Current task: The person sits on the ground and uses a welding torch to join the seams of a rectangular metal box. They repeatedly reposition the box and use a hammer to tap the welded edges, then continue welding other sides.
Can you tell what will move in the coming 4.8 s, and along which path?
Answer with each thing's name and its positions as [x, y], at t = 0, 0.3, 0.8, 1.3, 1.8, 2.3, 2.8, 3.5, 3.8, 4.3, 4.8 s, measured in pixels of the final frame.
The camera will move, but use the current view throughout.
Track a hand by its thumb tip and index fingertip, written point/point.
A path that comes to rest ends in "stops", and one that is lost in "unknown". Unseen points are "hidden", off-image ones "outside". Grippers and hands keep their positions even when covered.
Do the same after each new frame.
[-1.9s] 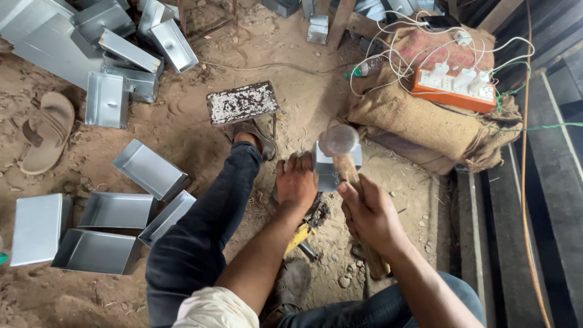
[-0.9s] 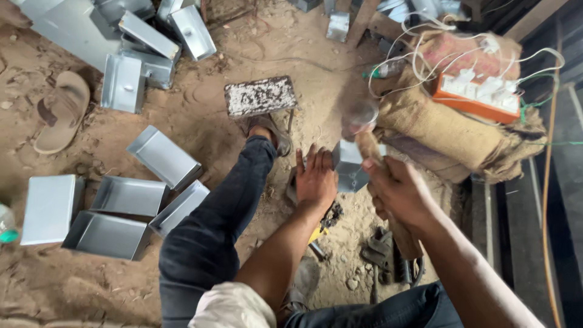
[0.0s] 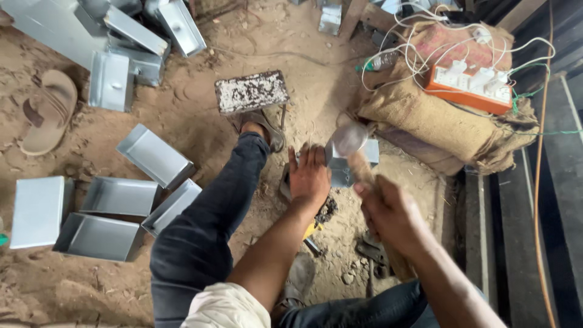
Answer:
wooden-handled hammer: [369, 187] [378, 196] [403, 253] [388, 244] [375, 233] [397, 239] [397, 238] [375, 239] [343, 215] [388, 238] [389, 238]
open rectangular sheet-metal box: [349, 163] [350, 159] [332, 164] [310, 180] [311, 181] [304, 183] [314, 187] [326, 157] [327, 153] [312, 158] [305, 155]
left hand: [328, 166]/[320, 146] [328, 166]/[320, 146] [319, 150]/[312, 151] [302, 158]/[301, 161] [304, 157]/[302, 160] [292, 170]/[291, 172] [327, 156]/[329, 156] [308, 145]/[310, 148] [310, 150]/[309, 151] [301, 162]/[288, 165] [325, 148]/[319, 152]
right hand: [360, 184]/[365, 199] [367, 191]/[370, 206] [396, 241]/[388, 249] [385, 234]/[374, 243] [370, 220]/[363, 228] [396, 225]/[388, 235] [394, 226]/[387, 236] [373, 231]/[365, 238] [341, 216]/[337, 224] [386, 225]/[377, 236] [389, 224]/[380, 234]

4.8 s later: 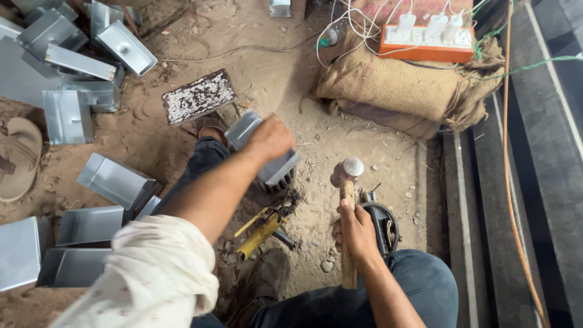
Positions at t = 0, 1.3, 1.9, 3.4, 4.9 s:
wooden-handled hammer: [348, 214] [275, 162] [273, 136] [315, 142] [348, 190]
open rectangular sheet-metal box: [261, 149] [285, 143] [279, 145] [285, 144] [268, 166]
left hand: [279, 138]/[275, 143] [266, 154]/[254, 133] [268, 154]/[256, 132] [264, 153]/[254, 132] [254, 147]/[257, 149]
right hand: [345, 200]/[340, 212] [258, 156]/[273, 166] [256, 132]/[272, 142] [295, 133]/[300, 145] [343, 185]/[336, 194]

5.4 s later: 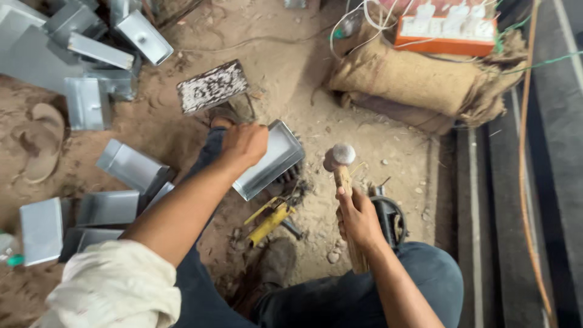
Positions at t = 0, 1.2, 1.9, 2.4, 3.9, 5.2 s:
wooden-handled hammer: [348, 200] [318, 160] [324, 150] [327, 136] [336, 131] [339, 212]
open rectangular sheet-metal box: [268, 160] [283, 140] [283, 139] [281, 139] [281, 142] [269, 138]
left hand: [261, 140]/[259, 142] [269, 139]/[264, 131] [268, 137]/[264, 137] [266, 136]/[262, 134] [267, 138]/[264, 135] [274, 132]/[290, 116]
right hand: [344, 194]/[340, 205] [309, 151]/[308, 163] [313, 144]/[317, 161] [315, 131]/[315, 146] [321, 120]/[324, 140] [336, 214]/[338, 218]

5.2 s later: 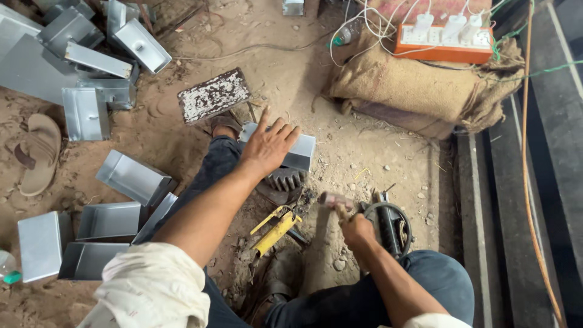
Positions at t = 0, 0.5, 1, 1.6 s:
wooden-handled hammer: [347, 221] [345, 160] [349, 181] [339, 229]
open rectangular sheet-metal box: [279, 148] [281, 143] [282, 143] [264, 155]
left hand: [283, 141]/[299, 125] [282, 142]/[299, 123] [286, 142]/[301, 123] [160, 269]/[128, 249]
right hand: [344, 224]/[346, 228] [343, 151]/[335, 164] [349, 182]/[341, 188] [335, 220]/[345, 211]

